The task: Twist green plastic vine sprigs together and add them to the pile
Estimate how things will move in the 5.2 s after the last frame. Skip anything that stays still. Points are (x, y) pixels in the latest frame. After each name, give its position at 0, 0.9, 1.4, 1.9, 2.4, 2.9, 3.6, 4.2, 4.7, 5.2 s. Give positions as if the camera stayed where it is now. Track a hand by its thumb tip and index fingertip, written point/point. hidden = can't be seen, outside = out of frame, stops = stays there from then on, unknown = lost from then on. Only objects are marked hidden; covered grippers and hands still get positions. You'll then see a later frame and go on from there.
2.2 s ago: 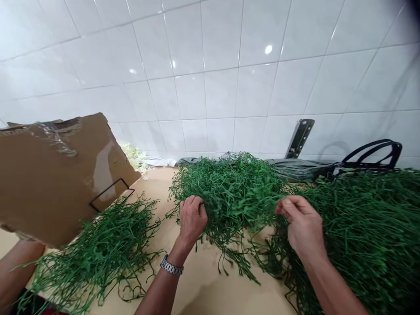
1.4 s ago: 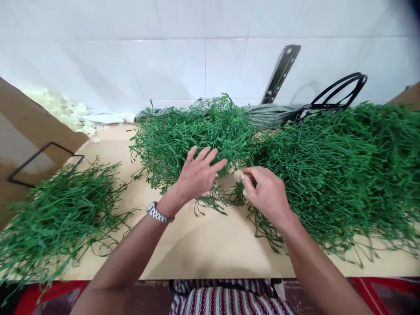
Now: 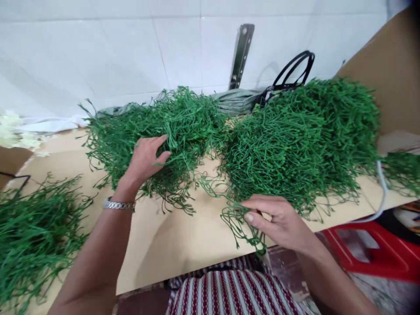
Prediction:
small bunch of green plastic vine sprigs: (241, 219) (219, 209) (216, 190) (212, 202) (213, 217) (212, 211) (210, 213) (214, 213) (212, 215) (216, 206)
left hand: (170, 152)/(170, 138) (214, 204)/(220, 214) (211, 200)/(214, 196) (210, 216)/(207, 221) (213, 217)/(214, 213) (208, 219)/(210, 205) (204, 216)/(209, 214) (206, 220)/(211, 220) (208, 215)/(211, 216) (214, 207)/(216, 215)
right hand: (246, 216)/(236, 215) (234, 206)/(223, 198) (219, 206)/(215, 196) (226, 202)/(219, 197) (223, 212)/(218, 215) (223, 208)/(217, 201) (214, 218)/(208, 202) (219, 215)/(212, 199) (213, 218)/(209, 213) (219, 207)/(224, 214)

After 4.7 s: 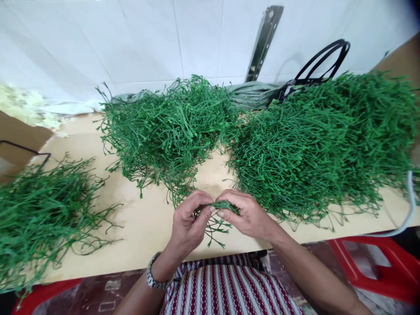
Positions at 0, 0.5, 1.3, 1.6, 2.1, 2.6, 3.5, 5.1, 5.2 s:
small bunch of green plastic vine sprigs: (218, 208) (222, 201) (231, 208) (230, 208) (229, 208) (226, 205) (268, 212) (226, 213) (226, 213)
left hand: (213, 208)/(217, 209) (221, 201)/(222, 209) (232, 215)/(230, 218) (228, 206)/(225, 215) (224, 211)/(225, 220) (222, 206)/(220, 218) (202, 215)/(206, 227) (224, 214)/(219, 230) (224, 214)/(216, 231)
right hand: (218, 211)/(215, 207) (226, 202)/(230, 209) (240, 209)/(239, 215) (233, 213)/(230, 213) (232, 210)/(223, 204) (233, 204)/(229, 204) (261, 220)/(268, 230) (226, 217)/(228, 228) (226, 219)/(230, 228)

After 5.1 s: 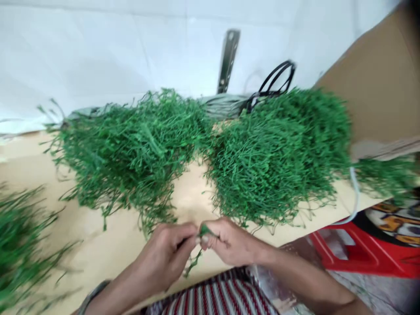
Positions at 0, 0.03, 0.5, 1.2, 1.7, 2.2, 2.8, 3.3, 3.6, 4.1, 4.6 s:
small bunch of green plastic vine sprigs: (203, 233) (203, 233) (294, 169) (313, 114) hidden hidden hidden hidden hidden hidden hidden
small bunch of green plastic vine sprigs: hidden hidden hidden (188, 220) (195, 217) (198, 221) (196, 234) (198, 246) (193, 239) (197, 242) (199, 243)
right hand: (203, 237)/(207, 248) (203, 239)/(208, 248) (289, 164)/(282, 172) (296, 115)/(290, 110) (198, 214)/(193, 204) (206, 216)/(198, 215) (204, 222)/(196, 222) (199, 234)/(203, 242) (203, 229)/(197, 231) (208, 234)/(195, 223) (198, 233)/(206, 240)

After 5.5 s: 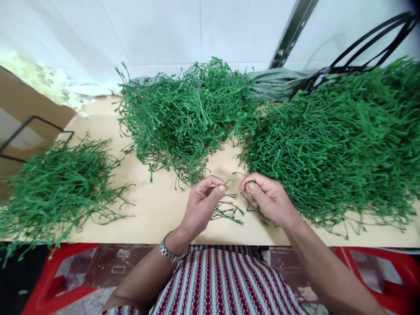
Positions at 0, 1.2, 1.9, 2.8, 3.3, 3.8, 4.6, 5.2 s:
small bunch of green plastic vine sprigs: (230, 198) (237, 195) (247, 237) (239, 216) (277, 241) (239, 185) (237, 183) (239, 179)
left hand: (229, 187)/(227, 190) (234, 197)/(233, 203) (221, 236)/(222, 252) (226, 211)/(224, 221) (219, 222)/(212, 238) (238, 185)/(233, 187) (233, 177)/(228, 170) (243, 166)/(231, 164)
right hand: (247, 183)/(241, 191) (233, 202)/(234, 197) (251, 243)/(259, 257) (235, 222)/(241, 230) (274, 239)/(289, 251) (251, 184)/(243, 186) (228, 192)/(227, 171) (235, 186)/(242, 193)

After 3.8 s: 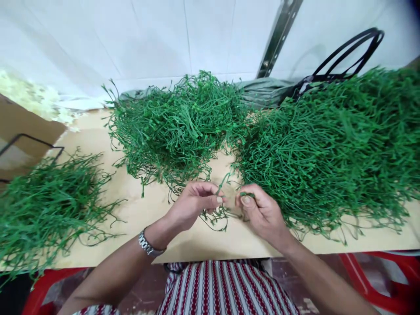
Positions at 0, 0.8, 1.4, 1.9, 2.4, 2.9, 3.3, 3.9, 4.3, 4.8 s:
small bunch of green plastic vine sprigs: (230, 199) (229, 196) (230, 192) (230, 199) (228, 203) (225, 203) (226, 203) (223, 207) (224, 209) (228, 223)
left hand: (228, 201)/(224, 203) (225, 190)/(220, 183) (233, 179)/(222, 178) (231, 187)/(227, 188) (230, 195)/(230, 196) (226, 193)/(221, 196) (230, 200)/(226, 199) (221, 211)/(221, 209) (220, 212)/(218, 220) (218, 237)/(215, 238)
right hand: (242, 198)/(234, 200) (220, 207)/(219, 183) (227, 200)/(234, 207) (232, 204)/(228, 207) (225, 209)/(223, 196) (226, 205)/(222, 205) (228, 205)/(226, 206) (230, 210)/(225, 210) (233, 211)/(227, 213) (237, 227)/(239, 240)

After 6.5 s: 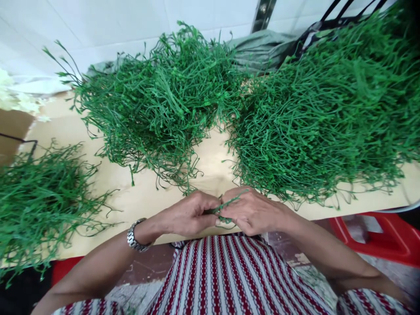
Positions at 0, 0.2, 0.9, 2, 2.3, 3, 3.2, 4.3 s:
small bunch of green plastic vine sprigs: (223, 208) (223, 211) (223, 180) (241, 210) (354, 97) hidden hidden hidden
green plastic vine sprig: hidden hidden hidden (183, 193) (203, 175) (199, 163) (204, 153) (201, 185)
left hand: (222, 220)/(211, 225) (225, 224)/(213, 228) (224, 182)/(217, 190) (190, 158)/(179, 176) (210, 145)/(204, 164) (191, 122)/(194, 133) (186, 116)/(194, 120) (202, 177)/(201, 175)
right hand: (233, 212)/(233, 223) (238, 214)/(238, 226) (223, 180)/(218, 186) (232, 207)/(230, 216) (321, 99)/(325, 79) unknown

